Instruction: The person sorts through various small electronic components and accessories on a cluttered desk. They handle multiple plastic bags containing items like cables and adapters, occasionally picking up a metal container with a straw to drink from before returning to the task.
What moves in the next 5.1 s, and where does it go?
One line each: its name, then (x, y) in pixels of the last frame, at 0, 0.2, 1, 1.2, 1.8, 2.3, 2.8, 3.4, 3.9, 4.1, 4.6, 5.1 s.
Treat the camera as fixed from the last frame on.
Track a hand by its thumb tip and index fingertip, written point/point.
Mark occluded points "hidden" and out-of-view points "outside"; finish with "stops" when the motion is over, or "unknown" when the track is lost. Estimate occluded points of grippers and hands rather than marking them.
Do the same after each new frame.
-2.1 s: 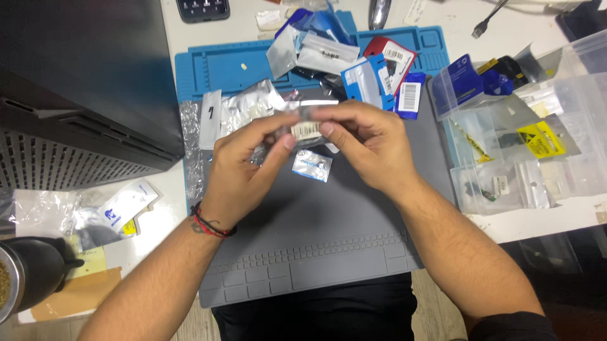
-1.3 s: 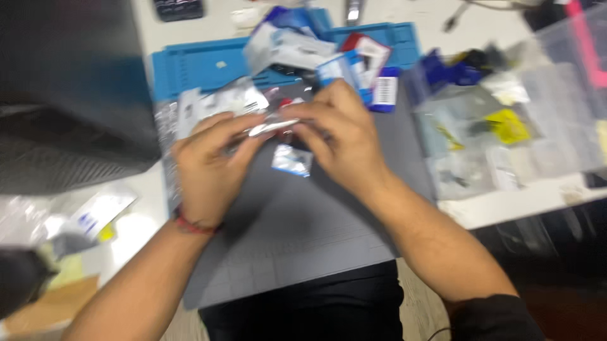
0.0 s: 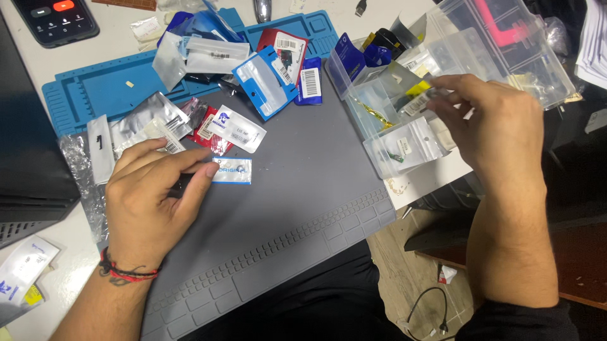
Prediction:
small silver bag with barcode: (419, 102) (421, 101) (411, 114) (409, 114) (401, 115) stops
small white packet with blue logo: (237, 129) (237, 129) (237, 129) (237, 129) (224, 123) stops
blue zip bag with clear window: (266, 83) (266, 83) (266, 83) (266, 83) (266, 83) (266, 83) (257, 77) (220, 114) (174, 131) (149, 123) (142, 127) (103, 121)
white pouch with small black part: (217, 56) (217, 56) (217, 56) (217, 56) (217, 56) (217, 56) (217, 56) (217, 56) (217, 56) (217, 56) (201, 57) (173, 131)
antistatic bag with purple print and barcode label: hidden hidden hidden hidden hidden hidden hidden (235, 72) (235, 72) (235, 72) (226, 85) (212, 127)
left hand: (212, 162)/(207, 154) (211, 162)/(206, 154) (209, 159)/(203, 154) (197, 154)/(192, 144) (146, 161)/(122, 104) (157, 152)/(133, 110) (168, 148)/(155, 121) (194, 151)/(159, 114) (171, 139)/(139, 108) (138, 132)/(99, 98) (148, 132)/(129, 112) (162, 131)/(106, 98)
right hand: (431, 100)/(434, 81) (436, 98)/(437, 82) (425, 116)/(414, 103) (439, 102)/(432, 93) (219, 156)/(221, 146) (235, 134)/(238, 128) (246, 135)/(248, 101) (246, 123)/(234, 116) (271, 115)/(241, 110) (281, 109)/(253, 96) (247, 107)/(233, 86) (230, 124)/(225, 119)

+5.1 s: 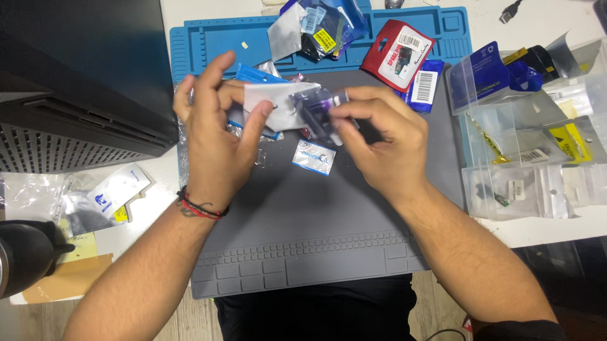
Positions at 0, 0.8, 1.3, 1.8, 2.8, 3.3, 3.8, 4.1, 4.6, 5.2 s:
white pouch with small black part: (277, 105) (296, 148) (274, 145) (278, 164) (268, 149) (296, 150) (271, 152) hidden hidden hidden
antistatic bag with purple print and barcode label: (318, 112) (308, 110) (318, 113) (323, 132) (307, 111) (306, 110) (314, 126) (308, 141) (303, 133) (311, 120)
left hand: (269, 103)/(233, 59) (287, 124)/(272, 84) (286, 129)/(289, 110) (317, 164)/(309, 115) (298, 144)/(305, 109) (301, 140)/(297, 108) (304, 145)/(261, 76) (262, 132)/(293, 148) (262, 126)/(287, 140) (293, 139)/(293, 101)
right hand: (336, 114)/(336, 108) (335, 121)/(342, 92) (343, 114)/(360, 64) (341, 113)/(346, 78) (331, 122)/(321, 114) (319, 133)/(324, 110) (326, 133)/(361, 83) (329, 131)/(330, 141) (347, 137)/(357, 88) (341, 117)/(350, 71)

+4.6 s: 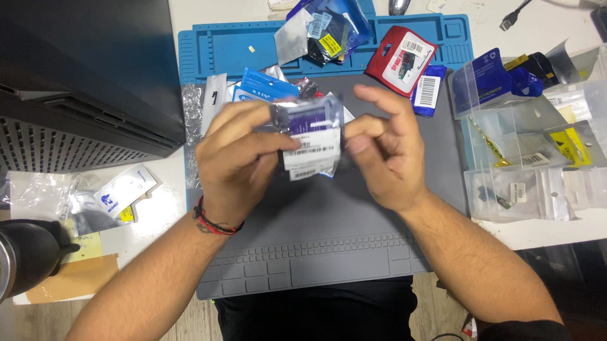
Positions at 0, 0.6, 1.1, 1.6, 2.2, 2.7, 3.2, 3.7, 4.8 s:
antistatic bag with purple print and barcode label: (311, 135) (318, 123) (325, 127) (325, 128) (322, 128) (323, 125) (348, 124) (361, 118) (364, 118)
metal mate cup with straw: (19, 257) (19, 257) (19, 257) (19, 257) (19, 257) (19, 257) (19, 257) (19, 257) (33, 339)
left hand: (271, 128)/(295, 142) (300, 141)/(301, 104) (304, 144)/(313, 111) (307, 145)/(311, 114) (311, 146)/(304, 116) (309, 143)/(308, 127) (323, 228)/(338, 222) outside outside
right hand: (354, 139)/(364, 92) (348, 120)/(357, 75) (352, 110)/(345, 115) (349, 116)/(349, 122) (347, 121)/(351, 126) (333, 133)/(346, 132) (347, 129)/(356, 121) (347, 123)/(361, 104) (345, 125)/(356, 104)

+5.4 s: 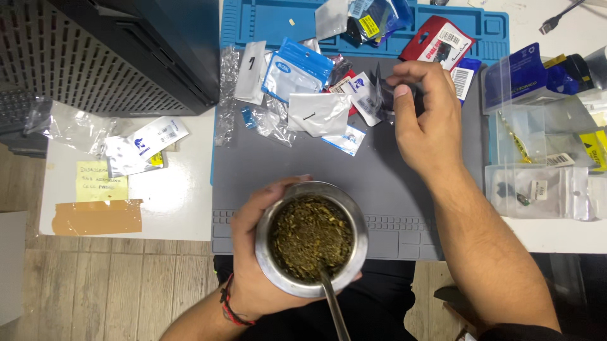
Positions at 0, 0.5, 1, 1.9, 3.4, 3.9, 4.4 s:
antistatic bag with purple print and barcode label: (389, 97) (389, 97) (389, 97) (389, 97) (393, 96) (372, 112) (367, 116)
metal mate cup with straw: (311, 239) (320, 250) (323, 251) (203, 180) (216, 187) (217, 187) (222, 190)
left hand: (348, 288)/(276, 194) (343, 298)/(287, 201) (345, 299)/(293, 199) (255, 214)/(155, 143) (263, 219)/(169, 147) (264, 221)/(171, 146) (266, 221)/(173, 152)
right hand: (404, 89)/(396, 74) (405, 89)/(398, 72) (403, 89)/(398, 71) (374, 102)/(393, 74) (369, 114)/(393, 71) (351, 122)/(356, 98) (343, 126)/(347, 96)

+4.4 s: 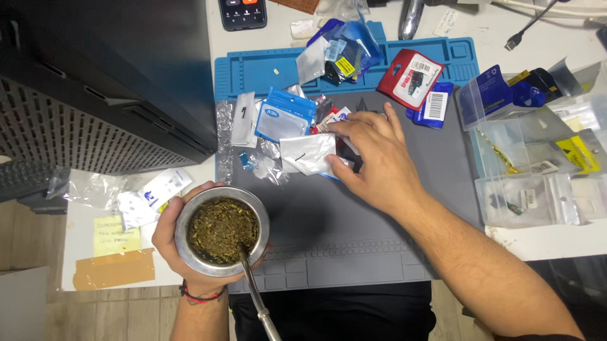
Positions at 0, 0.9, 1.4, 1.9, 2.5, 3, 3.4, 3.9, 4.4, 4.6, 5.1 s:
small white packet with blue logo: (339, 117) (339, 117) (348, 127) (350, 130) (350, 130) (350, 129) (345, 125) stops
antistatic bag with purple print and barcode label: (348, 150) (374, 112) stops
metal mate cup with straw: (222, 231) (224, 233) (226, 235) (223, 235) (327, 244) (372, 255) (358, 246) (348, 246) (345, 245) (345, 245) (319, 213)
left hand: (266, 257)/(174, 203) (268, 262)/(177, 205) (265, 253)/(179, 209) (266, 256)/(177, 209) (351, 297)/(298, 190) (384, 304)/(352, 198) (370, 292)/(340, 192) (354, 292)/(329, 192) (353, 290)/(327, 191) (355, 291)/(327, 190) (355, 254)/(283, 168)
right hand: (331, 157)/(330, 131) (337, 147)/(335, 142) (359, 134)/(359, 119) (384, 112)/(383, 101) (369, 121)/(370, 110) (360, 127)/(360, 121) (350, 137)/(349, 139) stops

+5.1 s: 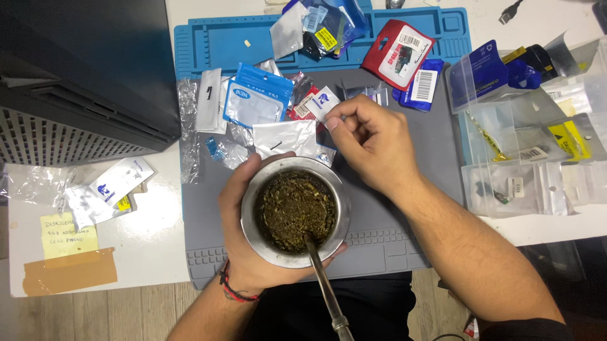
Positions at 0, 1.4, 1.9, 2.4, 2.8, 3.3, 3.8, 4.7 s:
metal mate cup with straw: (296, 212) (301, 229) (310, 241) (307, 248) (302, 248) (305, 250) (305, 246) (374, 228)
left hand: (336, 255)/(253, 162) (344, 275)/(241, 205) (341, 295)/(267, 190) (343, 298)/(263, 199) (333, 293)/(254, 204) (314, 276)/(262, 204) (341, 299)/(255, 195) (375, 281)/(349, 165)

